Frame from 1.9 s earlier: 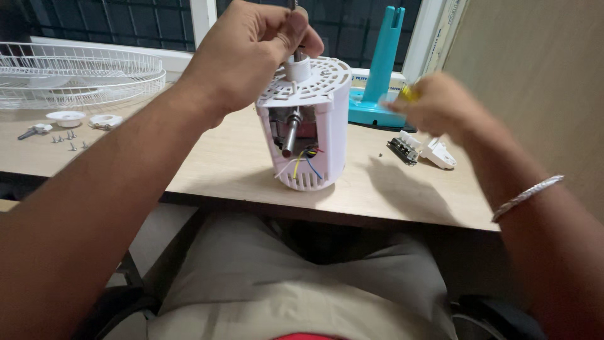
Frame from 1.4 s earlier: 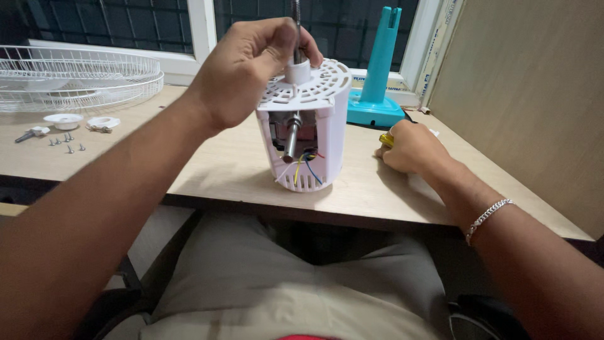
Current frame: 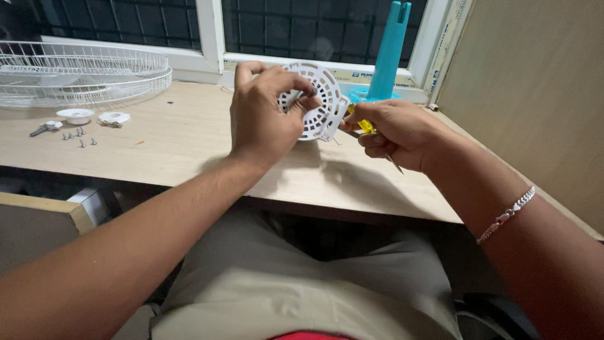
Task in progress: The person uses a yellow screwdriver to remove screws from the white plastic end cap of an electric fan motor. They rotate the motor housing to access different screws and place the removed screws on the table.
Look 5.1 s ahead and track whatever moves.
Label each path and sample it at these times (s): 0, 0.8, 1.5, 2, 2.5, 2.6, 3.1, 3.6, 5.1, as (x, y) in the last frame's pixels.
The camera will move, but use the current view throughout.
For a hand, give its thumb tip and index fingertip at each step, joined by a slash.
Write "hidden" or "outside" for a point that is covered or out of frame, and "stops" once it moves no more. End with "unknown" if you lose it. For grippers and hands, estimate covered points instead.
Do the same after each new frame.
white fan motor housing: (304, 102) (303, 121) (301, 116) (303, 114) (303, 98) (303, 97) (297, 94) (292, 99) (289, 99)
yellow screwdriver: (367, 127) (359, 132) (355, 133) (359, 125) (362, 112) (361, 112) (369, 100) (321, 72) (303, 62)
left hand: (314, 99)/(308, 95) (309, 143)/(304, 111) (292, 167)/(275, 86) (294, 150)/(296, 78) (294, 120)/(288, 75) (293, 120)/(290, 76) (292, 114)/(274, 73) (296, 119)/(276, 71) (293, 121)/(275, 69)
right hand: (351, 115)/(342, 128) (345, 120)/(340, 129) (341, 121)/(334, 129) (347, 111)/(341, 119) (353, 99)/(346, 107) (353, 99)/(346, 107) (350, 92)/(349, 86) (306, 77)/(314, 62) (296, 104)/(307, 53)

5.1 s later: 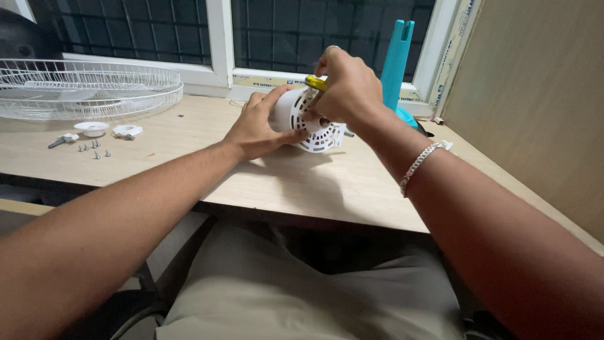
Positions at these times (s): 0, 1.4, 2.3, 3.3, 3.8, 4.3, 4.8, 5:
white fan motor housing: (302, 117) (306, 129) stops
yellow screwdriver: (316, 83) (345, 170) (346, 158) (336, 154) (342, 155) (343, 157) (344, 152) (341, 152)
left hand: (306, 138)/(289, 88) (298, 162)/(292, 91) (305, 168)/(285, 91) (306, 168)/(287, 94) stops
right hand: (309, 122)/(321, 74) (318, 172)/(333, 161) (327, 158)/(331, 142) (321, 160)/(342, 147) (330, 155)/(346, 150) (339, 164)/(352, 143) (334, 159)/(334, 145) (336, 159)/(332, 143)

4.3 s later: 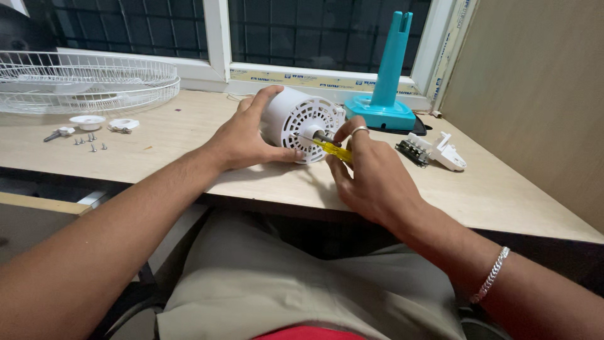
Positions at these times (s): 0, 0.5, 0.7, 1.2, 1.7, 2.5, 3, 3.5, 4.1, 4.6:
yellow screwdriver: (335, 151) (336, 145) (333, 145) (330, 144) (328, 141) (338, 149) (331, 155) (337, 142) (345, 151) (340, 156)
right hand: (331, 158)/(344, 137) (326, 153)/(325, 139) (328, 153)/(324, 137) (327, 141)/(332, 142) (329, 149)/(331, 137) (325, 151)/(337, 143) (316, 161)/(336, 145) (323, 144)/(332, 138) (321, 142)/(336, 145) (324, 158)/(335, 144)

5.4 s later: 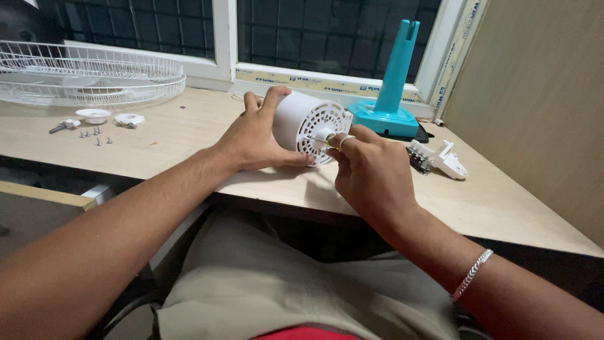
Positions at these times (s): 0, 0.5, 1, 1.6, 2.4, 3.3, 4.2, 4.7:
yellow screwdriver: (335, 143) (340, 146) (350, 144) (356, 138) (354, 139) (351, 121) (317, 99) (334, 106)
left hand: (308, 166)/(284, 92) (307, 166)/(286, 91) (305, 166)/(286, 89) (300, 167)/(282, 95) (297, 167)/(281, 96) (290, 166)/(279, 96) stops
right hand: (332, 151)/(332, 143) (330, 147)/(331, 140) (332, 143)/(338, 137) (336, 140)/(341, 125) (334, 140)/(337, 125) (327, 123)/(340, 126) (312, 119)/(318, 106) (322, 122)/(327, 111)

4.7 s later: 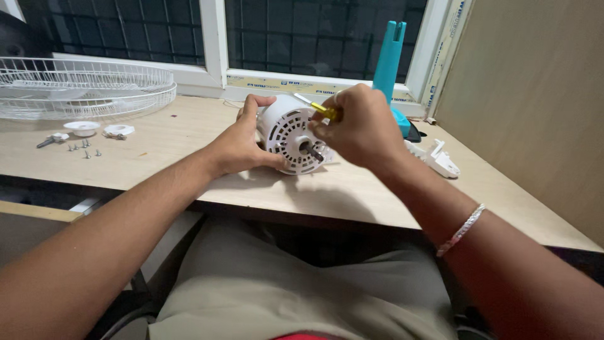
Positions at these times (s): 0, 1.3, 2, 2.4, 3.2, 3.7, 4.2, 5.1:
white fan motor housing: (293, 134) (291, 133) (297, 134) (291, 122) (284, 116) (289, 119) (289, 124) (290, 130)
yellow screwdriver: (326, 110) (321, 117) (369, 138) (362, 133) (337, 114) (337, 120) (336, 124) (335, 131)
left hand: (286, 170)/(270, 102) (286, 169)/(269, 101) (292, 159)/(268, 103) (283, 140)/(262, 105) (274, 129)/(252, 100) (283, 136)/(255, 100) (284, 142)/(259, 101) (288, 149)/(258, 102)
right hand: (314, 127)/(319, 116) (300, 128)/(312, 130) (347, 145)/(355, 151) (337, 137)/(335, 137) (314, 113)/(317, 123) (316, 120)/(316, 130) (318, 129)/(318, 137) (318, 131)/(322, 146)

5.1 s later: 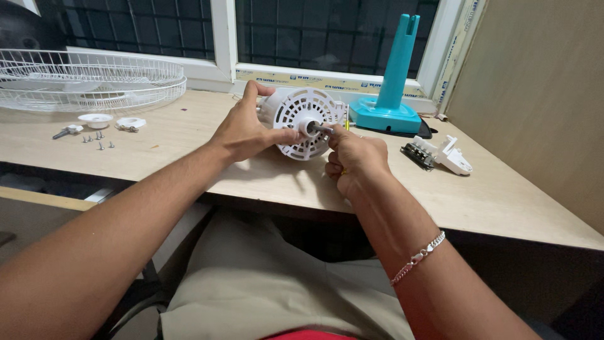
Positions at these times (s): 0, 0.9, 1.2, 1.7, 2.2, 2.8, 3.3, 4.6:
white fan motor housing: (301, 123) (297, 112) stops
yellow screwdriver: (346, 125) (358, 127) (355, 128) (357, 120) (383, 108) (358, 118) stops
left hand: (299, 142)/(269, 94) (289, 128)/(265, 91) stops
right hand: (329, 125)/(333, 140) (321, 128)/(333, 120) (322, 135)/(336, 118) (343, 116)/(353, 119) (355, 95)/(361, 93) (336, 110)/(341, 109) (334, 112)/(342, 108) (333, 112)/(345, 116)

